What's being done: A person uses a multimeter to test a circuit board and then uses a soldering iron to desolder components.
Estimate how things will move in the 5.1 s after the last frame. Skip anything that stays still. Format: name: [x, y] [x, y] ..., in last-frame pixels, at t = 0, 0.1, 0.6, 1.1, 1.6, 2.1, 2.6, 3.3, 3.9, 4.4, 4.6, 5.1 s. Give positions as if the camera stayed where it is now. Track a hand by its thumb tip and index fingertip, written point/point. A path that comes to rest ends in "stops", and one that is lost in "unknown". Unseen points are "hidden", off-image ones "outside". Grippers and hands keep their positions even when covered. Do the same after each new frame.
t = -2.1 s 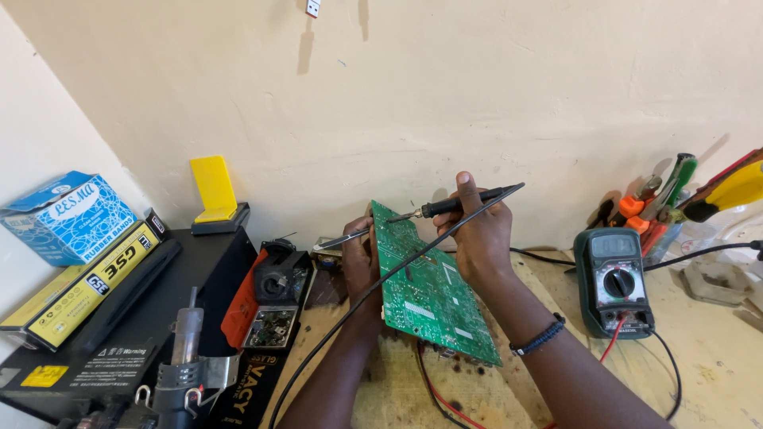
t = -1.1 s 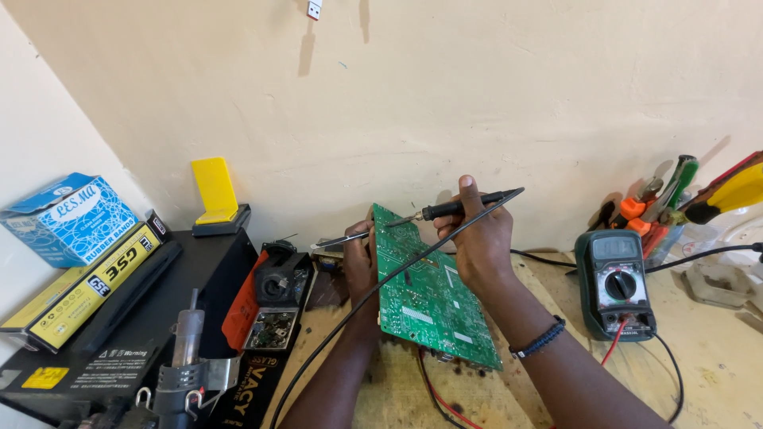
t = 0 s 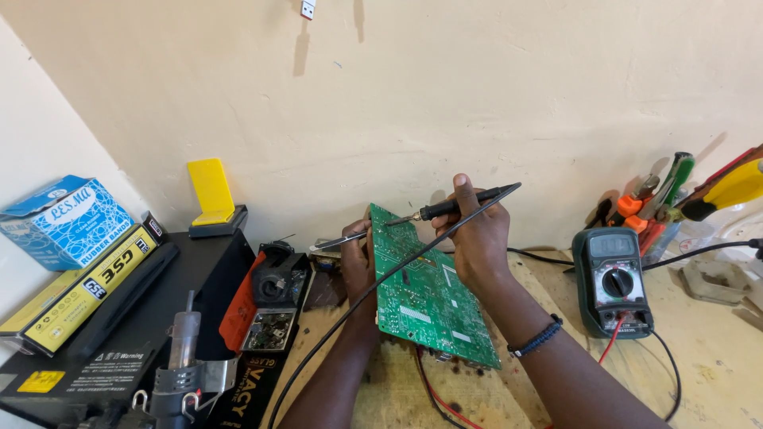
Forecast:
right hand: [458, 179]/[448, 202] [458, 178]/[448, 200] [457, 177]/[451, 201] [453, 178]/[449, 201] [433, 183]/[437, 195] [433, 192]/[441, 193] [438, 186]/[445, 196] [443, 186]/[451, 197] [437, 193]/[443, 198] stops

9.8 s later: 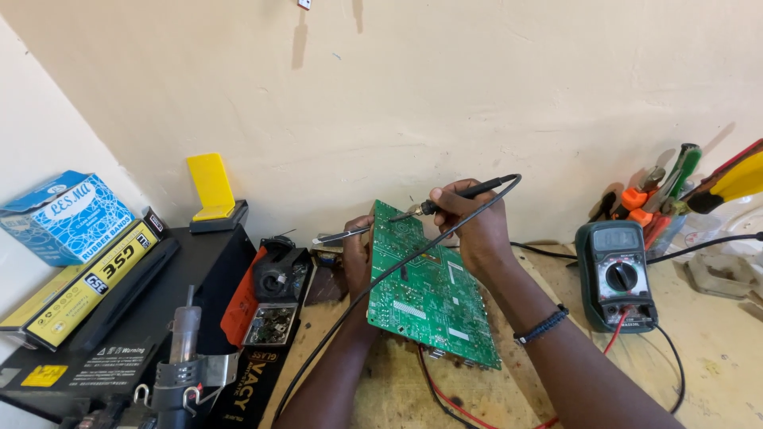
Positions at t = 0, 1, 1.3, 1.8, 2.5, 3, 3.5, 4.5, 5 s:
right hand: [433, 191]/[440, 195] [428, 196]/[435, 197] [427, 197]/[434, 199] [435, 186]/[441, 194] [428, 191]/[432, 198] [416, 197]/[424, 198] [417, 199]/[426, 201] [415, 202]/[424, 204] [412, 203]/[422, 203]

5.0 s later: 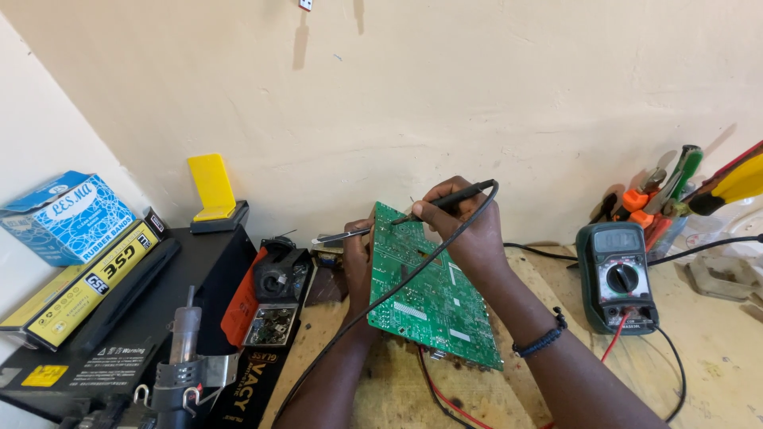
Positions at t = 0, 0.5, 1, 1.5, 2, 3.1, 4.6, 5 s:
black soldering iron: [439, 204] [434, 209] [435, 209] [430, 212] [426, 217] [442, 205] [428, 216] [430, 215]
right hand: [413, 204]/[423, 204] [409, 209]/[419, 206] [410, 208]/[421, 208] [406, 214]/[416, 212] [405, 217]/[414, 216] [417, 201]/[425, 203] [405, 218]/[413, 216] [406, 216]/[413, 213]

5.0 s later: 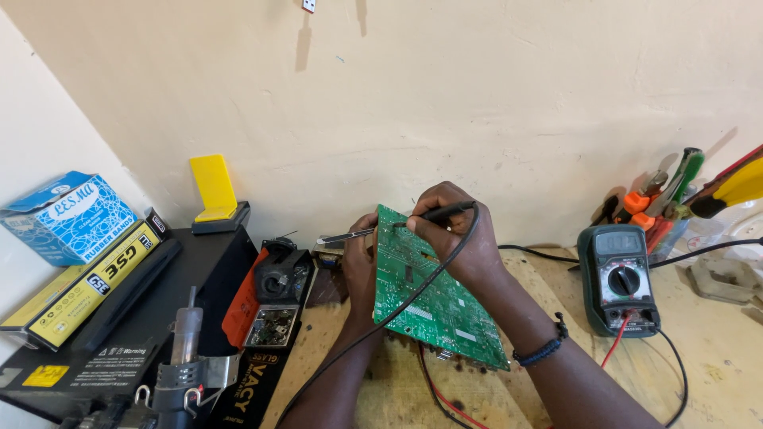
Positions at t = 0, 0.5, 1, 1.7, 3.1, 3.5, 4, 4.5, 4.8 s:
black soldering iron: [432, 216] [431, 216] [427, 220] [423, 224] [425, 222] [420, 229] [451, 204] stops
right hand: [408, 217]/[415, 214] [409, 218]/[415, 216] [405, 218]/[410, 218] [400, 223]/[404, 224] [404, 221]/[409, 221] [401, 223]/[402, 227] [432, 198]/[436, 202] stops

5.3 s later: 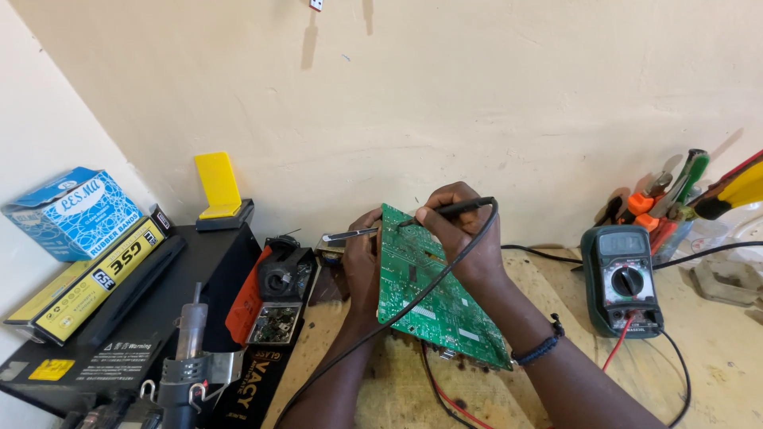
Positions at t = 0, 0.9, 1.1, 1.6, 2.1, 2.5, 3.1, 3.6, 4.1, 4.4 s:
black soldering iron: [442, 212] [442, 212] [441, 212] [438, 215] [430, 223] [435, 219] [425, 228] [425, 228] [423, 232] [418, 239]
right hand: [419, 208]/[425, 208] [417, 208]/[424, 210] [416, 209]/[423, 211] [415, 214]/[421, 214] [409, 224]/[416, 225] [414, 220]/[419, 218] [409, 224]/[409, 225] [408, 224]/[408, 226] [408, 226]/[406, 229] [401, 236]/[401, 236]

